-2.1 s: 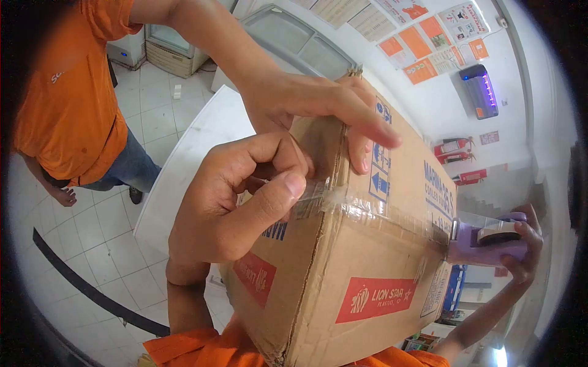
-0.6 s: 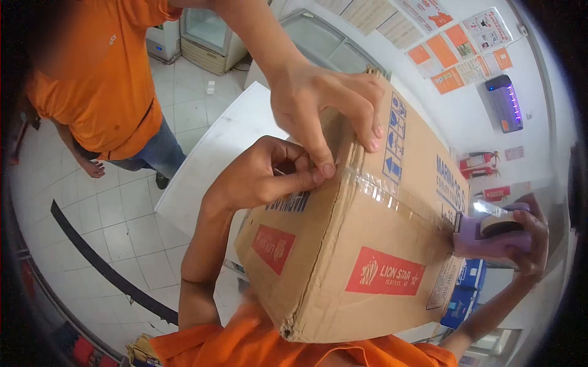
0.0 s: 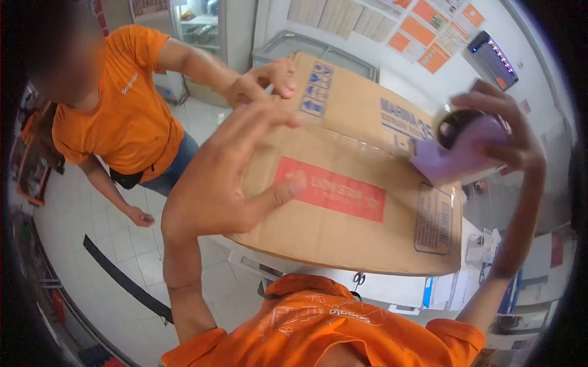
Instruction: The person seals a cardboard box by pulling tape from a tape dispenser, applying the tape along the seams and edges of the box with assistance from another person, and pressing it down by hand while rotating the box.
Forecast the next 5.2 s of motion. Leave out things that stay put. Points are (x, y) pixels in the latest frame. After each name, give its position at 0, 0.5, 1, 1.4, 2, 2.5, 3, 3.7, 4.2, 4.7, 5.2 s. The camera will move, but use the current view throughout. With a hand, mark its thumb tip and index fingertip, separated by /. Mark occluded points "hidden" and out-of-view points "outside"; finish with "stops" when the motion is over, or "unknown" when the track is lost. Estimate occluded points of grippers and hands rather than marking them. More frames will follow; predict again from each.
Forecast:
purple tape dispenser with clear tape: (462, 149) (475, 166) (487, 176) (495, 182) (503, 195) (505, 202) (504, 223) (489, 216) (487, 208) stops
left hand: (295, 186)/(290, 128) (332, 217)/(333, 156) (353, 210)/(352, 145) (354, 211)/(351, 162) (357, 207)/(361, 174) (346, 199)/(349, 190) (357, 205)/(360, 195) (354, 197)/(327, 183) (335, 186)/(313, 174) (330, 181)/(308, 176) (331, 180)/(303, 175)
right hand: (489, 160)/(460, 105) (490, 165)/(474, 113) (501, 180)/(499, 123) (512, 192)/(514, 129) (517, 203)/(527, 155) (518, 210)/(527, 171) (509, 230)/(519, 200) (492, 226)/(500, 203) (491, 221)/(495, 203) (491, 212)/(490, 205) (493, 218)/(491, 214)

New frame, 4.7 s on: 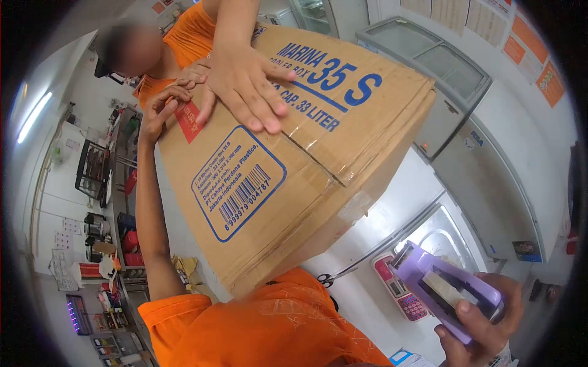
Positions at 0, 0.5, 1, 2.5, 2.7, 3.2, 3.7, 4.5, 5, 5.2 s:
purple tape dispenser with clear tape: (447, 292) (447, 300) (436, 310) (403, 286) (400, 293) (419, 310) (427, 319) (428, 342) stops
left hand: (176, 103)/(185, 101) (175, 102)/(184, 101) (176, 102)/(184, 102) outside/(246, 365) (356, 310)/(362, 286) (388, 278)/(389, 237) (418, 270)/(420, 261) (424, 289)/(420, 281) (427, 293)/(423, 285) (427, 295)/(422, 291)
right hand: (460, 325)/(461, 304) (452, 342)/(450, 326) (433, 353)/(442, 319) (399, 295)/(416, 277) (397, 296)/(418, 280) (412, 308)/(440, 306) (415, 317)/(444, 325) (413, 346)/(452, 350) (410, 349)/(448, 355) (408, 348)/(447, 355)

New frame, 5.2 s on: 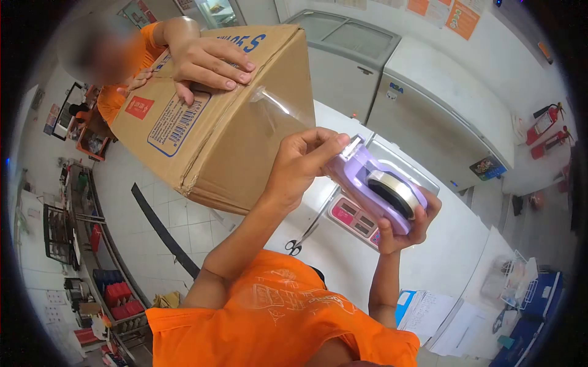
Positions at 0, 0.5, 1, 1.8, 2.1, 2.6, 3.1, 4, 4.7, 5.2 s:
purple tape dispenser with clear tape: (379, 185) (371, 189) (391, 195) (335, 248) (341, 253) (336, 254) stops
left hand: (343, 138)/(344, 146) (335, 140)/(332, 150) (324, 142)/(322, 153) (301, 143)/(301, 150) (300, 143)/(298, 152) (301, 140)/(298, 152) (301, 147)/(302, 147) (312, 212)/(301, 217) (177, 151)/(172, 160) (182, 151)/(177, 158)
right hand: (378, 222)/(419, 202) (374, 220)/(414, 205) (393, 225)/(432, 208) (340, 257)/(353, 246) (343, 261)/(355, 253) (357, 247)/(366, 234) (285, 126)/(283, 134) (285, 133)/(288, 143) (274, 130)/(279, 143) (274, 129)/(277, 140)

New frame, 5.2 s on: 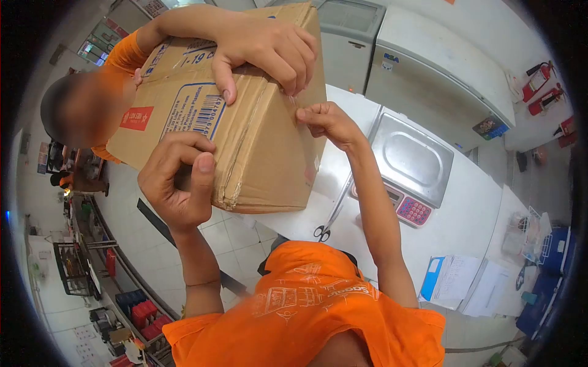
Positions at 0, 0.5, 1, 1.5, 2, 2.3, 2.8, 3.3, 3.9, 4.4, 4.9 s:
purple tape dispenser with clear tape: (370, 232) (370, 232) (370, 232) (370, 232) (370, 232) (370, 232) (370, 232) (370, 232) (370, 232) (374, 237) (344, 268)
left hand: (210, 152)/(202, 161) (223, 151)/(207, 164) (227, 152)/(207, 166) (226, 154)/(205, 169) (223, 159)/(203, 168) (204, 131)/(193, 78) (159, 109)/(170, 82) (133, 105)/(137, 86) (120, 116)/(127, 111) (129, 149)/(133, 120) (135, 150)/(137, 136)
right hand: (297, 112)/(300, 124) (294, 114)/(297, 124) (301, 127)/(316, 136) (287, 81)/(319, 70) (316, 124)/(337, 106) (212, 84)/(212, 62) (204, 93)/(212, 77) (197, 89)/(210, 74) (404, 263)/(419, 253) (372, 244)/(390, 238) (356, 275)/(383, 263)

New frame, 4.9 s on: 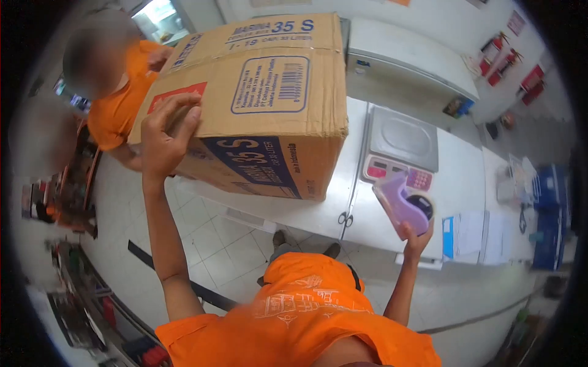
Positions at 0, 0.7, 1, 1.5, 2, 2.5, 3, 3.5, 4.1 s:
purple tape dispenser with clear tape: (404, 205) (216, 194) (177, 195) (173, 205) (187, 204) (204, 264) (202, 300) (108, 232) (101, 219)
left hand: (194, 112)/(196, 100) (163, 176)/(171, 139) (150, 173)/(152, 151) (140, 165)/(150, 157) (98, 170)/(112, 149) (100, 149)/(107, 129) (117, 77)/(137, 69) (130, 15)/(154, 13) outside
right hand: (405, 222)/(421, 208) (262, 232)/(298, 213) (235, 224)/(268, 203) (237, 229)/(267, 199) (237, 233)/(266, 207) (235, 283)/(317, 282) (239, 305)/(291, 314) (138, 268)/(172, 279) (115, 239)/(135, 266)

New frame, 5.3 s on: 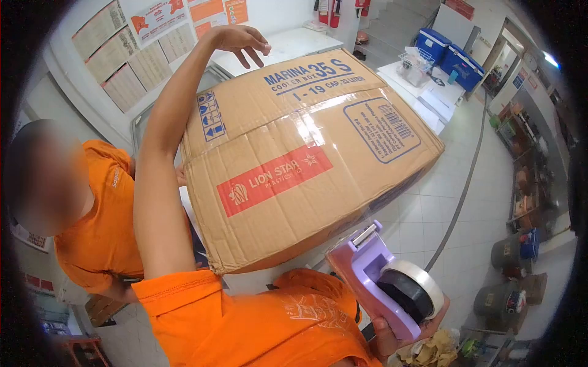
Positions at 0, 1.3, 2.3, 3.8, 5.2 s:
purple tape dispenser with clear tape: (388, 281) (399, 278) (386, 277) (390, 274) (401, 267)
left hand: (271, 48)/(266, 51) (263, 52)/(259, 57) (269, 57)/(260, 61) (266, 72)/(270, 73) (289, 138)/(292, 109)
right hand: (381, 317)/(421, 287) (391, 320)/(426, 291) (382, 322)/(419, 292) (382, 312)/(423, 282) (391, 314)/(446, 262)

